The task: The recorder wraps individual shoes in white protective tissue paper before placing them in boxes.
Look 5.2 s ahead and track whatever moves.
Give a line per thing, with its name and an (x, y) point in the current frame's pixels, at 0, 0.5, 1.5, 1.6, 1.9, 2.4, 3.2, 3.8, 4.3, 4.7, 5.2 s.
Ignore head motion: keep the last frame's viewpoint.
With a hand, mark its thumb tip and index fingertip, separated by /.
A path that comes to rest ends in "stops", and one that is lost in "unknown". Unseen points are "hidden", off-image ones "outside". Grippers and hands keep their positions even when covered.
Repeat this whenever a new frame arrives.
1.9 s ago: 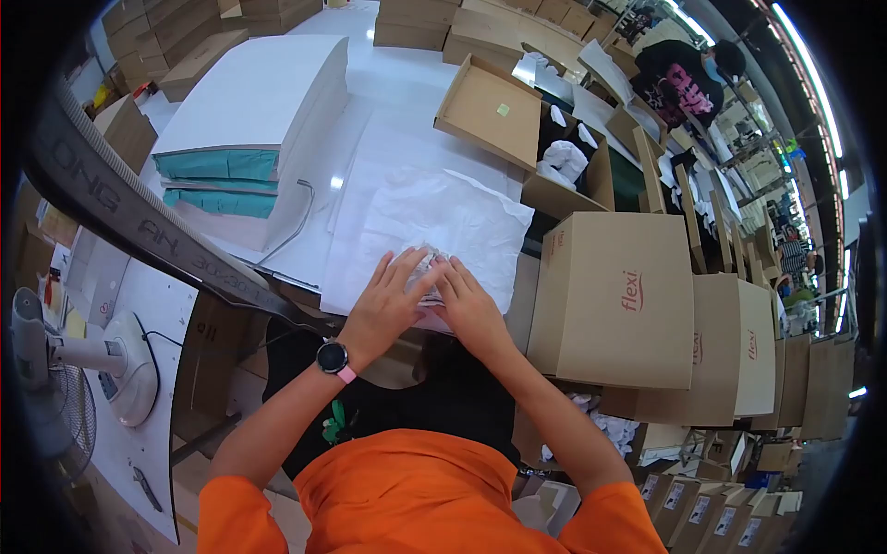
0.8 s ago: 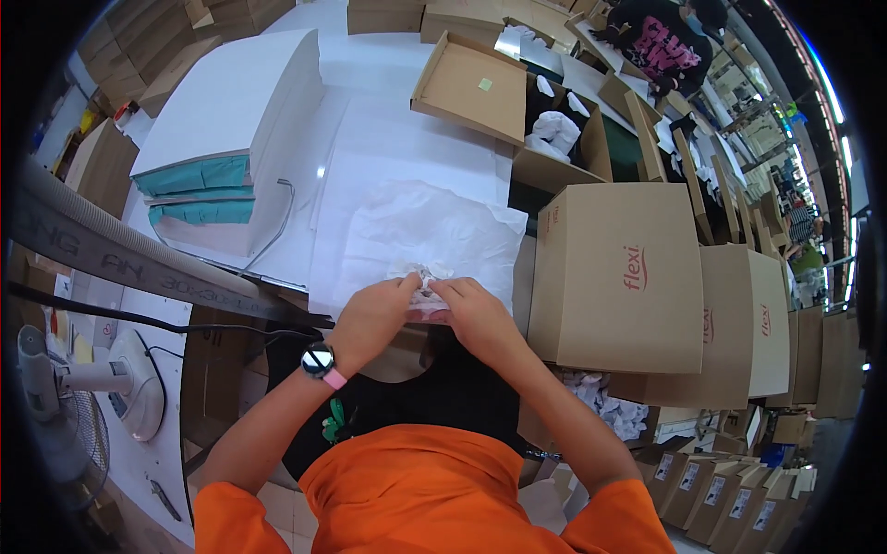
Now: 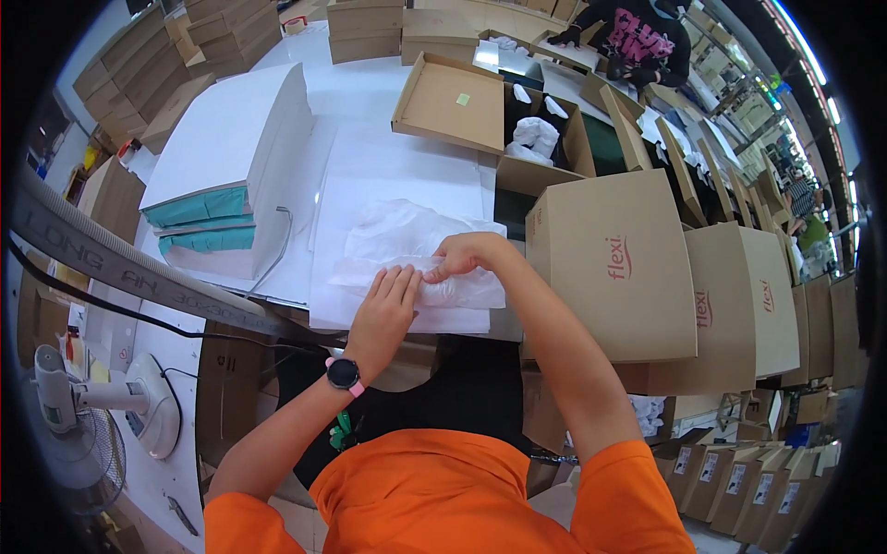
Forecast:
white tissue paper sheet: (419, 260) (422, 251) (423, 264) (425, 262) (409, 249) (405, 318) (404, 360) (414, 355) (442, 362) (465, 402) (428, 387)
left hand: (410, 314)/(419, 273) (408, 289)/(417, 256) (410, 262)/(415, 255) (416, 259)/(421, 251) (407, 327)/(415, 312) (389, 302)/(404, 292) (396, 330)/(426, 326) (419, 352)/(436, 358) (445, 407)/(437, 372) (447, 463)/(445, 384) (435, 438)/(443, 394)
right hand: (424, 288)/(439, 274) (430, 291)/(432, 259) (423, 289)/(425, 263) (424, 285)/(426, 258) (422, 270)/(422, 237) (405, 332)/(411, 313) (448, 373)/(452, 346) (424, 428)/(402, 407) (421, 432)/(428, 369) (423, 451)/(414, 380) (435, 370)/(421, 330)

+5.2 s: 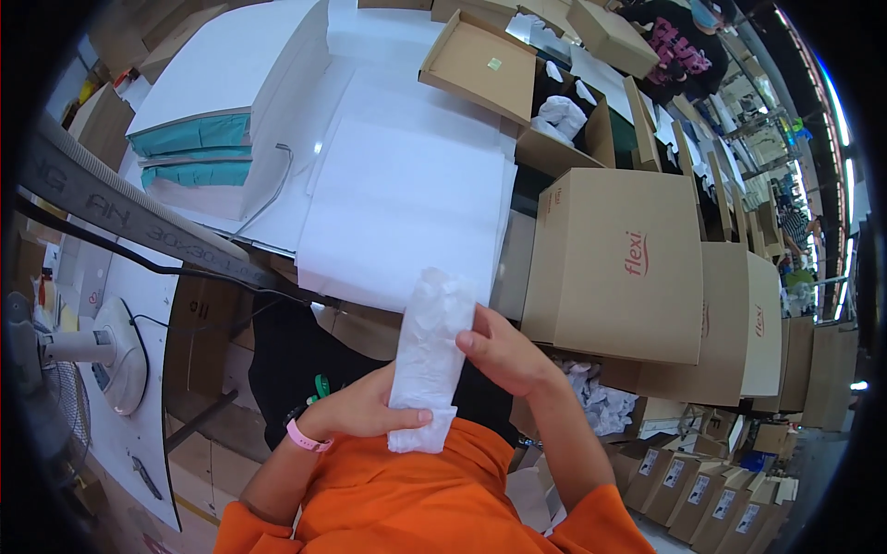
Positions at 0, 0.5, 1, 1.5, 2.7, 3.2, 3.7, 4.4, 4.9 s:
white tissue paper sheet: (431, 360) (424, 399) (427, 373) (408, 352) (416, 394) (436, 482) (417, 435) (444, 451) (460, 455)
left hand: (433, 417)/(441, 368) (427, 405)/(438, 371) (429, 403)/(428, 339) (409, 359)/(395, 321) (422, 418)/(421, 362) (444, 491)/(450, 518) (432, 438)/(419, 411) (457, 443)/(474, 389) (465, 517)/(495, 412)
right hand: (451, 344)/(427, 296) (441, 393)/(411, 356) (434, 379)/(480, 310) (421, 373)/(443, 323) (417, 407)/(432, 356) (431, 503)/(475, 488) (421, 454)/(434, 403) (496, 416)/(422, 392) (522, 395)/(446, 397)

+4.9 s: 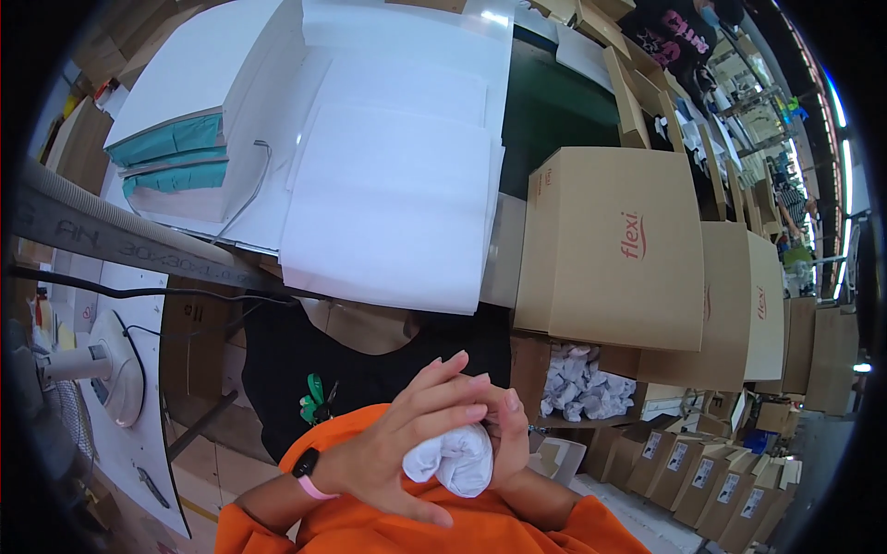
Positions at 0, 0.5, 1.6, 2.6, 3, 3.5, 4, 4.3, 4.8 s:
white tissue paper sheet: (452, 458) (434, 431) hidden hidden hidden hidden hidden hidden hidden
white tissue paper sheet: hidden hidden hidden (556, 406) (544, 387) (470, 380) (377, 368) (394, 342) (388, 375)
left hand: (460, 521)/(486, 414) (465, 461)/(460, 389) (395, 379)/(400, 360) (387, 361)/(392, 352) (477, 388)/(492, 359) (462, 400)/(459, 356) (312, 312)/(368, 322) (347, 338)/(380, 320) (410, 387)/(407, 344)
right hand: (516, 393)/(437, 395) (478, 372)/(430, 377) (494, 367)/(472, 361) (540, 404)/(554, 398) (548, 394)/(561, 383) (497, 395)/(490, 377) (407, 406)/(417, 382) (408, 387)/(424, 336) (418, 373)/(418, 361)

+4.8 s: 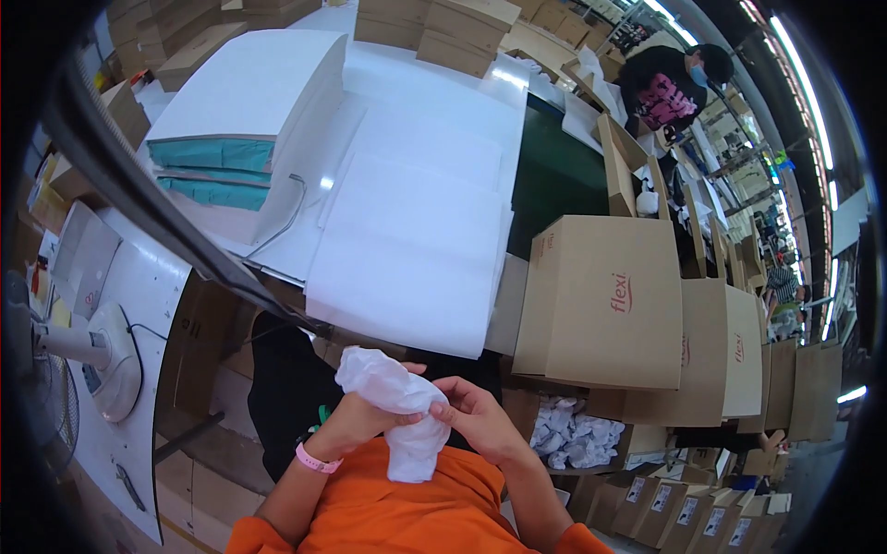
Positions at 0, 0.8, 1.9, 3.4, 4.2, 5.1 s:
white tissue paper sheet: (402, 406) (417, 351) (413, 342) (395, 348) (414, 313) (431, 244)
left hand: (422, 417)/(420, 380) (389, 402)/(410, 342) (405, 350)/(399, 323) (380, 345)/(360, 315) (424, 342)/(398, 266) (420, 321)/(431, 288)
right hand: (430, 405)/(429, 395) (468, 359)/(470, 353) (488, 343)/(481, 336) (456, 369)/(449, 358) (462, 376)/(470, 345) (438, 302)/(451, 268)

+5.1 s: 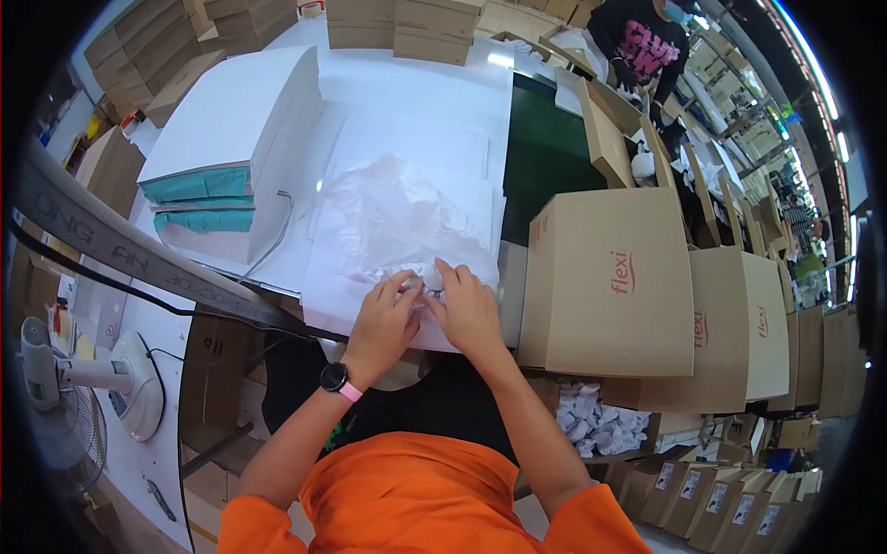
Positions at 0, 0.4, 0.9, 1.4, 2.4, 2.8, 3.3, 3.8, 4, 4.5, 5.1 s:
crumpled off-white stuffing paper: (423, 285) (408, 285) (419, 315) (455, 321) (394, 346) (415, 341) (383, 341) (422, 341) (435, 330) (426, 346) (396, 336)
left hand: (414, 321)/(420, 287) (404, 320)/(412, 291) (434, 331)/(434, 318) (440, 329)/(439, 315) (373, 346)/(384, 331) (401, 373)/(394, 361) (347, 339)/(353, 342) (375, 362)/(381, 331) (376, 361)/(381, 333) (343, 333)/(370, 326) (381, 359)/(390, 344)
right hand: (431, 300)/(441, 263) (429, 289)/(435, 270) (447, 326)/(454, 309) (492, 272)/(481, 281) (433, 310)/(424, 311) (453, 303)/(455, 317) (402, 338)/(408, 315) (494, 319)/(491, 301) (521, 311)/(513, 298) (519, 305)/(513, 301) (307, 156)/(309, 144)

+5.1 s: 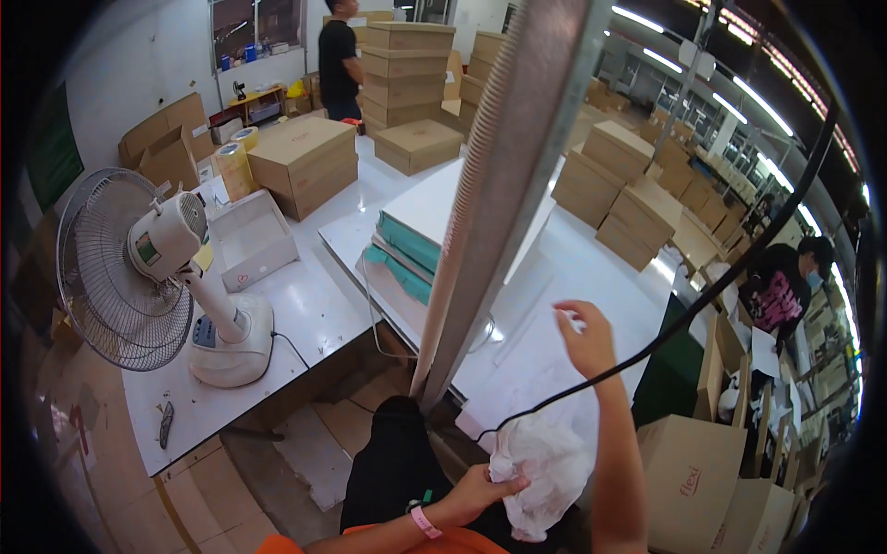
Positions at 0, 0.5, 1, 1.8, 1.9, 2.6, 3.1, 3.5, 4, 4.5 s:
white tissue paper sheet: (543, 392) (543, 392) (543, 392) (543, 392) (543, 392) (543, 392) (543, 392) (543, 392) (535, 424) (555, 407)
crumpled off-white stuffing paper: (541, 471) (532, 474) (523, 461) (563, 521) (586, 510) (589, 516) (589, 518) (560, 511) (616, 485) (573, 447)
off-white stuffing paper sheet: (437, 201) (455, 203) (592, 316) (507, 428) (515, 449) (515, 505) (534, 511) (512, 499) (573, 476) (535, 437)
left hand: (524, 482)/(527, 473) (521, 486)/(528, 475) (537, 455)/(536, 447) (524, 462)/(552, 450) (514, 459)/(529, 443) (565, 521)/(577, 479) (558, 532)/(579, 479) (560, 478)/(571, 467) (508, 461)/(534, 447) (514, 471)/(530, 460)
right hand: (561, 318)/(563, 308) (503, 254)/(506, 253) (628, 390)/(631, 376) (573, 498)/(613, 452) (597, 493)/(612, 466) (580, 528)/(601, 487) (578, 518)/(598, 489) (553, 515)/(591, 472) (588, 490)/(627, 466) (558, 447)/(587, 437)

